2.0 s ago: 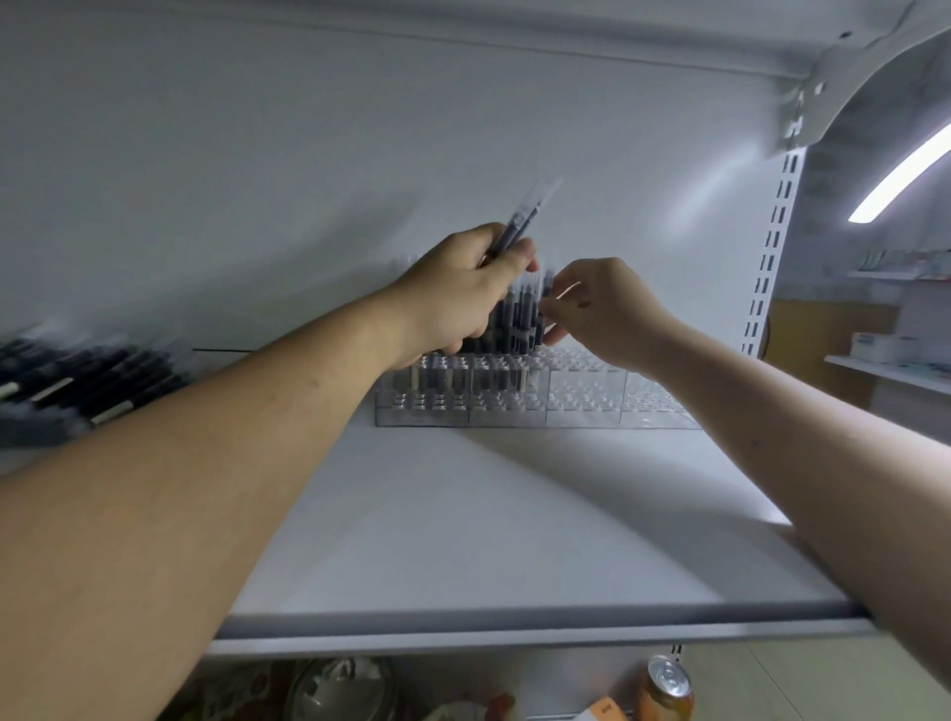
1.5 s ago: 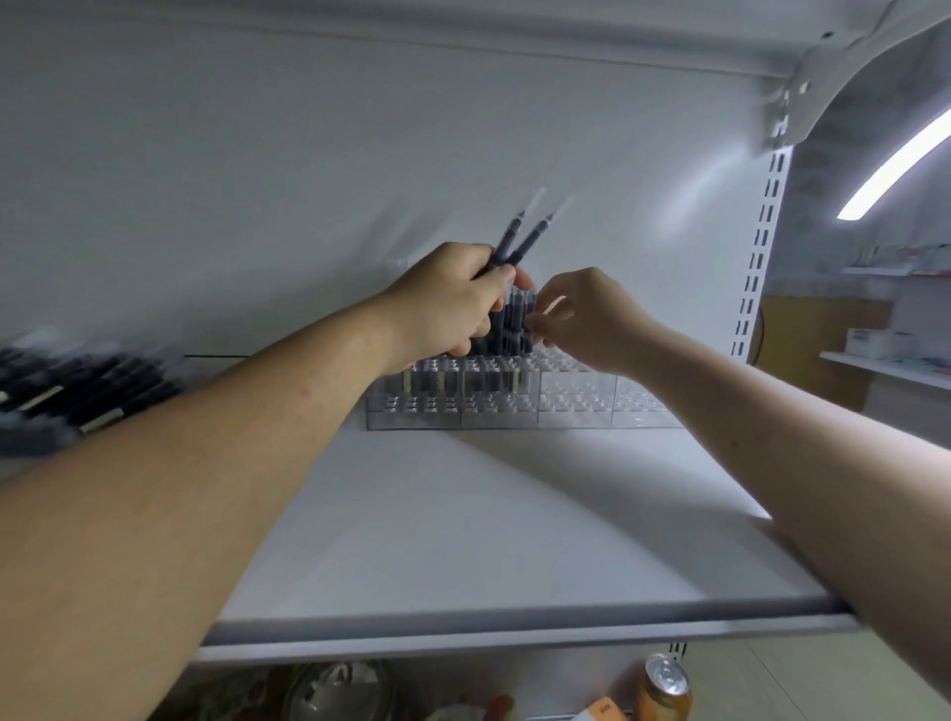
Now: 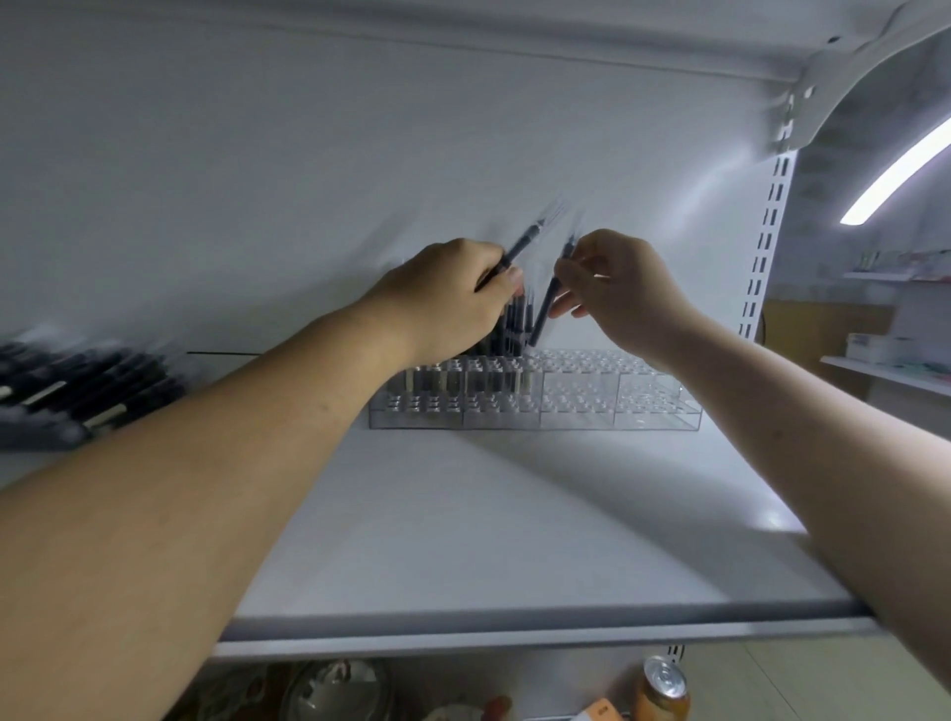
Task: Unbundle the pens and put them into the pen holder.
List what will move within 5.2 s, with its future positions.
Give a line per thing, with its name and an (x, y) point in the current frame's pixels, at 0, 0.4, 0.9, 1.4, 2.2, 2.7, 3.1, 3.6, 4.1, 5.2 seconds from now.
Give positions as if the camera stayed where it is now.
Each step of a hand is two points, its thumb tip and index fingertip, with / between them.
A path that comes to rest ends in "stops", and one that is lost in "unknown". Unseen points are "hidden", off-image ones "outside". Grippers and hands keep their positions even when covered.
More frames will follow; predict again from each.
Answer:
black pen with clear cap: (554, 285) (546, 296) (535, 328) (535, 328) hidden hidden hidden hidden hidden hidden
black pen with clear cap: (511, 254) (514, 260) (513, 259) (526, 254) (585, 272) (553, 306) (549, 325) (549, 325) hidden hidden
left hand: (521, 265)/(515, 299) (524, 269)/(512, 302) (523, 269)/(512, 302) (534, 270)/(515, 310) (537, 278)/(527, 235) (532, 285)/(520, 240) (530, 286)/(519, 242) (526, 280)/(514, 232) (301, 224)/(285, 184) (162, 430)/(133, 434)
right hand: (565, 266)/(567, 277) (547, 278)/(550, 285) (542, 319)/(552, 320) (534, 262)/(537, 275) (590, 258)/(584, 264) (555, 298)/(557, 312) (542, 327)/(549, 344) (577, 250)/(572, 249) (350, 245)/(357, 218) (280, 302)/(274, 317)

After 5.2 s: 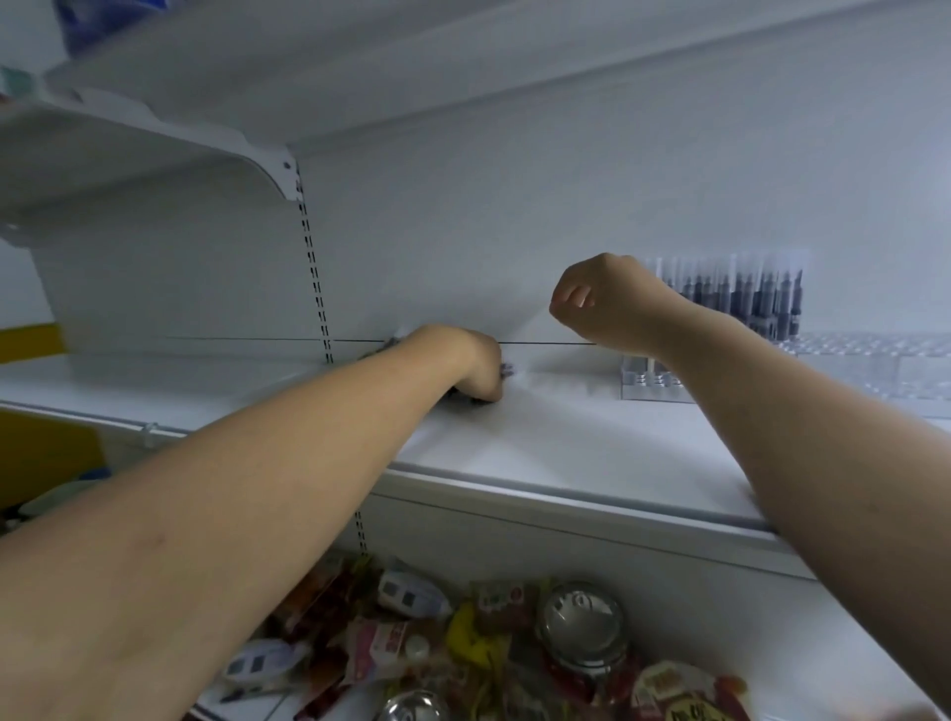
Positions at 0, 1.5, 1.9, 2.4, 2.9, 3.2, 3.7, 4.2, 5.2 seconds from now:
bunch of black pens: hidden (800, 203) (794, 242) (764, 223) (772, 226) (773, 233) (777, 246) (788, 255) (770, 238)
black pen with clear cap: hidden (887, 207) (843, 249) (858, 259) (821, 286) (804, 304) (807, 312) hidden hidden
black pen with clear cap: hidden hidden hidden hidden hidden hidden hidden (821, 254) (839, 272)
left hand: (483, 392)/(471, 393) (811, 233)/(825, 232) (803, 265)/(816, 271) (763, 241)/(784, 251) (767, 245)/(787, 255) (770, 250)/(787, 260) (774, 263)/(792, 273) (791, 271)/(804, 288) (769, 253)/(789, 263)
right hand: (560, 304)/(554, 315) outside/(949, 178) (868, 205)/(863, 224) (879, 221)/(877, 231) (831, 249)/(837, 258) (793, 282)/(804, 285) (852, 242)/(839, 236) (829, 238)/(828, 259) (845, 253)/(848, 267)

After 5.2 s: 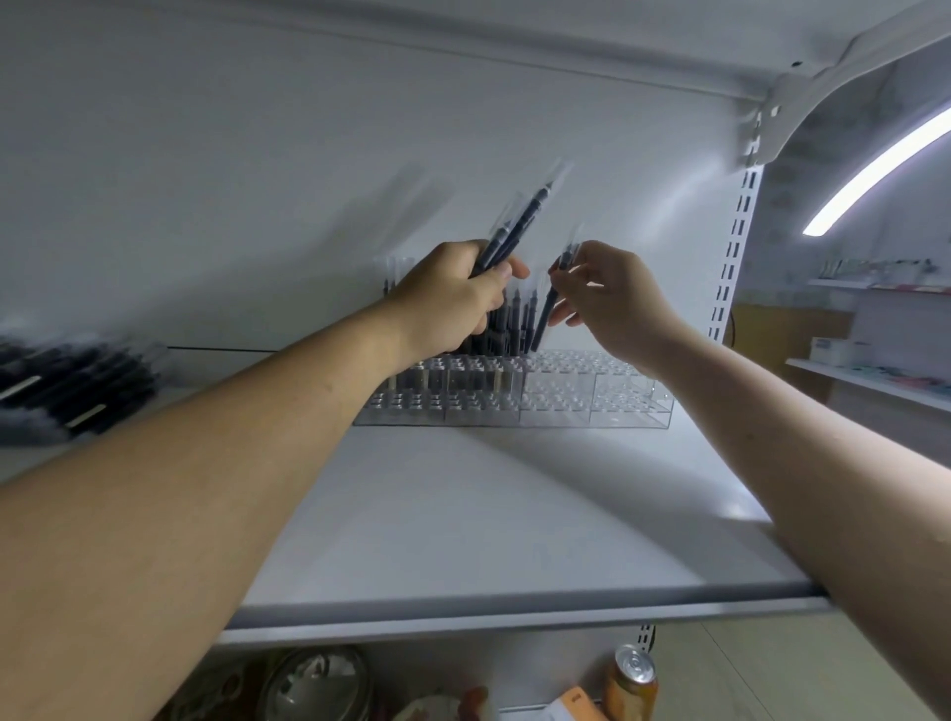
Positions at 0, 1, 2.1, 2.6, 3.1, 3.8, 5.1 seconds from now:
black pen with clear cap: (554, 291) (532, 329) hidden hidden hidden hidden hidden
black pen with clear cap: hidden (523, 260) (572, 276) (559, 289) (545, 316) (544, 328) hidden
black pen with clear cap: hidden hidden (525, 241) (529, 244) (533, 250) (537, 255) (557, 298)
left hand: (499, 265)/(516, 278) (509, 272)/(523, 298) (507, 273)/(525, 290) (508, 260)/(518, 282) (504, 264)/(519, 288) (511, 267)/(525, 289) (508, 272)/(526, 297)
right hand: (559, 275)/(561, 288) (564, 261)/(559, 254) (575, 262)/(579, 273) (563, 271)/(567, 286) (543, 298)/(550, 313) (564, 267)/(556, 262) (560, 289)/(557, 291)

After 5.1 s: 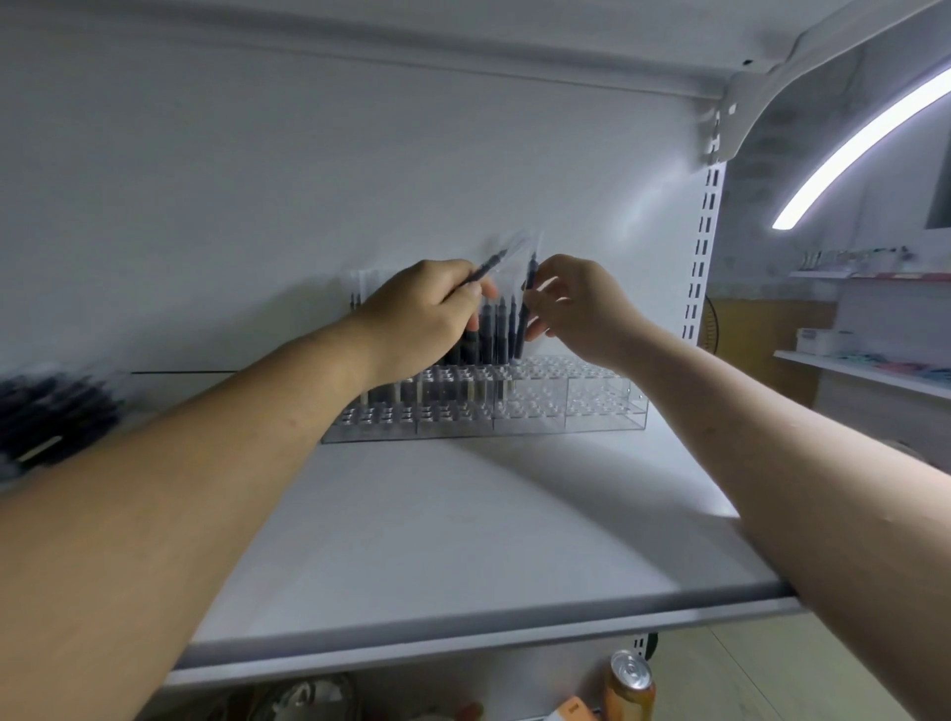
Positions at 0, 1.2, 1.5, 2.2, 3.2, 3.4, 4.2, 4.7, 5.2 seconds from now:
black pen with clear cap: (526, 303) (515, 334) hidden hidden hidden hidden hidden hidden hidden
black pen with clear cap: (475, 277) (502, 278) (507, 274) (543, 295) (523, 316) (525, 332) hidden hidden hidden
left hand: (473, 280)/(492, 304) (482, 292)/(486, 310) (492, 293)/(493, 309) (498, 300)/(495, 256) (492, 302)/(483, 253) (492, 303)/(486, 255) (314, 253)/(296, 211) (25, 420)/outside (76, 428)/outside
right hand: (530, 294)/(528, 296) (526, 292)/(523, 290) (499, 288)/(498, 303) (545, 279)/(546, 295) (515, 319)/(527, 342) (519, 335)/(530, 354) (367, 265)/(377, 240) (79, 347)/(90, 338) (144, 351)/(141, 364)

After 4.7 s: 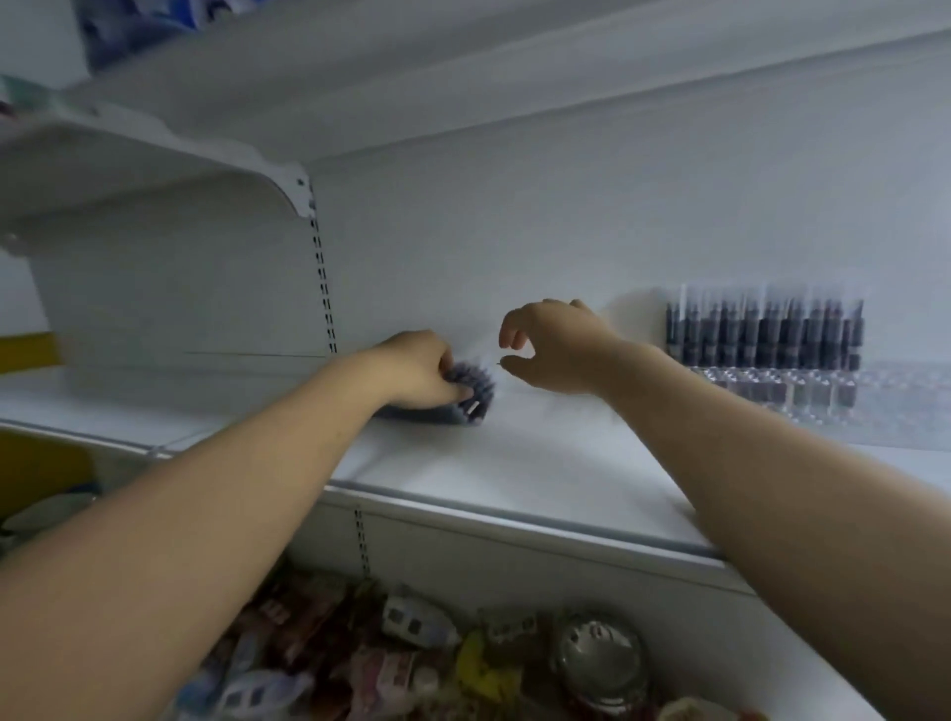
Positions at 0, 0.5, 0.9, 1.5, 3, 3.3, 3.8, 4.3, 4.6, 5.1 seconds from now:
bunch of black pens: hidden hidden (473, 373) (475, 310) (802, 300) (787, 292) (784, 287) (786, 292) (798, 291) (799, 294)
black pen with clear cap: hidden hidden hidden hidden (835, 307) (940, 250) (904, 295) (870, 326) (868, 335) hidden
left hand: (468, 391)/(438, 389) (486, 398)/(449, 392) (478, 395)/(444, 388) (485, 325)/(460, 348) (837, 303)/(836, 318) (821, 295)/(822, 310) (807, 291)/(810, 308) (810, 292)/(810, 311) (819, 295)/(824, 310) (828, 301)/(841, 315)
right hand: (501, 347)/(502, 341) (533, 351)/(530, 359) (532, 351)/(533, 362) (539, 331)/(536, 347) (858, 266)/(856, 295) outside (926, 252)/(920, 268) (876, 299)/(872, 317) (868, 318)/(887, 346) (859, 297)/(851, 307)

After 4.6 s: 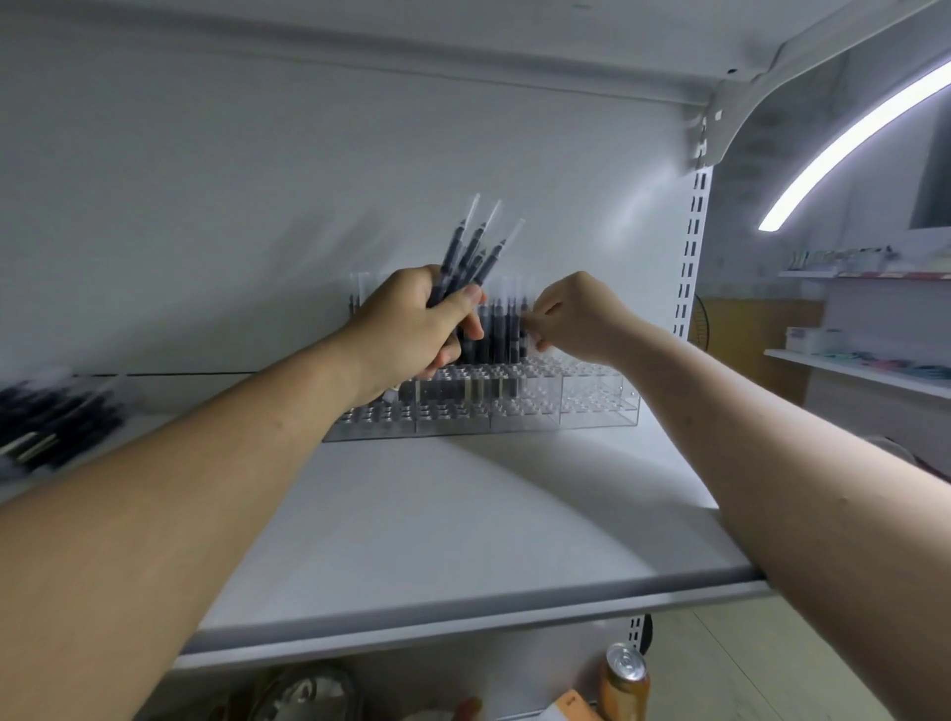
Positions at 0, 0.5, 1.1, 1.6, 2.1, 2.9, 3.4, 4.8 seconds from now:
black pen with clear cap: hidden (493, 282) (552, 245) (537, 299) (529, 332) hidden hidden hidden
black pen with clear cap: hidden hidden hidden hidden hidden (481, 277) (534, 250) (532, 333)
right hand: (523, 315)/(537, 340) (506, 293)/(503, 303) (553, 232)/(542, 243) (536, 282)/(537, 296) (519, 334)/(533, 348) (502, 281)/(499, 282) (559, 241)/(543, 247) (523, 289)/(543, 283)

